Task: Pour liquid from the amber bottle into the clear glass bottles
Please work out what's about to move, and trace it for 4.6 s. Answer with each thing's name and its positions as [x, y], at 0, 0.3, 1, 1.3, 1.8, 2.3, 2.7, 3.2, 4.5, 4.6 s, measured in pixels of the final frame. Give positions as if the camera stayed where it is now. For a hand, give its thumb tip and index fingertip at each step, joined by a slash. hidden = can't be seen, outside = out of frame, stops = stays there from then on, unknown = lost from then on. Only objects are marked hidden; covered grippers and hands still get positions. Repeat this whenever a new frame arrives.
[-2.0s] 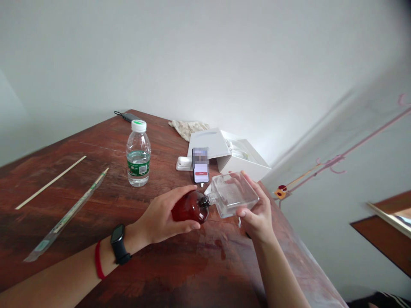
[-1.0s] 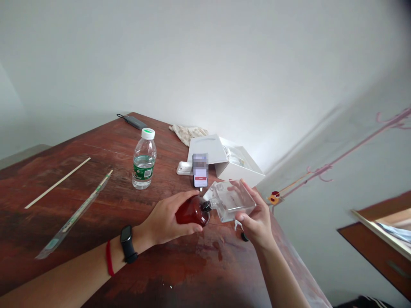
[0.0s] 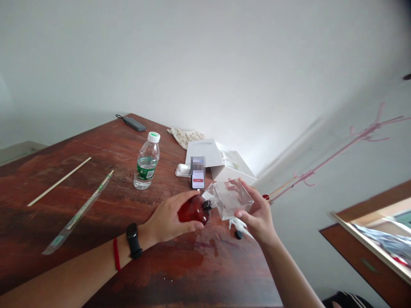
amber bottle: [195, 211] [194, 211] [194, 211] [194, 211] [194, 210] [194, 210] [194, 211] [194, 211] [176, 179] [174, 176]
clear square glass bottle: [231, 198] [231, 198] [230, 197] [228, 196] [227, 193] [225, 192] [226, 192] [229, 194] [193, 205] [189, 208]
left hand: [203, 227]/[199, 193] [204, 228]/[199, 193] [203, 228]/[199, 194] [203, 228]/[199, 194] [203, 225]/[199, 192] [203, 225]/[199, 192] [204, 226]/[200, 192] [204, 227]/[200, 191] [183, 179]/[174, 162] [181, 175]/[171, 162]
right hand: [233, 212]/[238, 182] [233, 212]/[239, 181] [233, 214]/[239, 180] [231, 215]/[238, 179] [230, 210]/[231, 172] [230, 210]/[230, 172] [231, 211]/[232, 172] [234, 211]/[239, 177] [189, 225]/[195, 201] [185, 231]/[190, 203]

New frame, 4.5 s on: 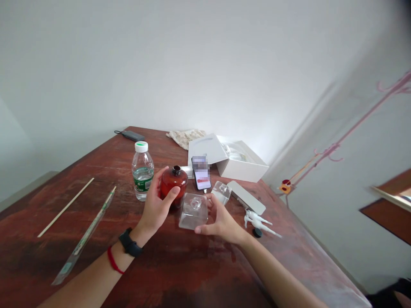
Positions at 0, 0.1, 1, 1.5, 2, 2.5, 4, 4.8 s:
amber bottle: [173, 186] [171, 183] [177, 191] [178, 190] [186, 193] [195, 201] [199, 206] [199, 205]
clear square glass bottle: [194, 211] [190, 216] [176, 234] [182, 238] stops
left hand: [179, 185]/[169, 169] [176, 181]/[166, 168] [186, 187]/[170, 172] [186, 190]/[171, 173] [189, 195]/[177, 175] [195, 209]/[188, 183] [201, 212]/[193, 188] [200, 211]/[194, 188]
right hand: [194, 234]/[200, 204] [191, 241]/[195, 207] [182, 258]/[180, 218] [201, 231]/[189, 202] [193, 219]/[200, 189] [191, 225]/[200, 187] [193, 228]/[197, 195] [193, 228]/[197, 195]

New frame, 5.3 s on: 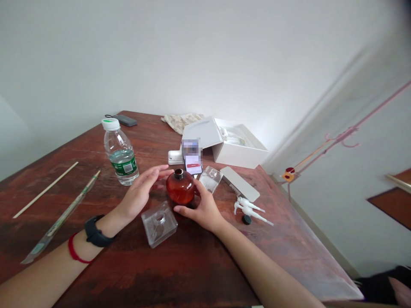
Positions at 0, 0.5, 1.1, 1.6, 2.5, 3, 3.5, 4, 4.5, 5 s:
amber bottle: [181, 189] [182, 189] [183, 189] [182, 188] [183, 189] [183, 188] [190, 188] [196, 183] [204, 179] [202, 183]
left hand: [162, 170]/[169, 167] [153, 165]/[146, 192] [154, 177]/[140, 196] [153, 174]/[143, 193] [148, 160]/[146, 194] [155, 164]/[150, 191] [164, 173]/[161, 195] [168, 178]/[172, 193] [153, 252]/[170, 198] [153, 260]/[169, 199]
right hand: [173, 212]/[183, 179] [173, 211]/[183, 180] [174, 210]/[183, 180] [174, 211]/[183, 179] [174, 210]/[183, 178] [173, 210]/[183, 178] [178, 204]/[191, 174] [183, 197]/[198, 172] [192, 189]/[208, 167] [190, 193]/[205, 170]

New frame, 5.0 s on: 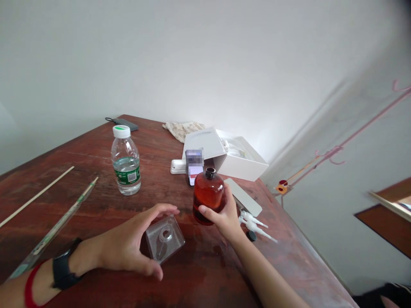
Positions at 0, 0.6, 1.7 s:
amber bottle: [209, 196] [197, 200] [205, 194]
clear square glass bottle: [164, 239] [165, 216] [174, 224]
left hand: [158, 285]/[174, 212] [170, 230]/[166, 194] [214, 204]/[205, 181]
right hand: [197, 206]/[211, 182] [187, 224]/[198, 191] [194, 218]/[207, 183]

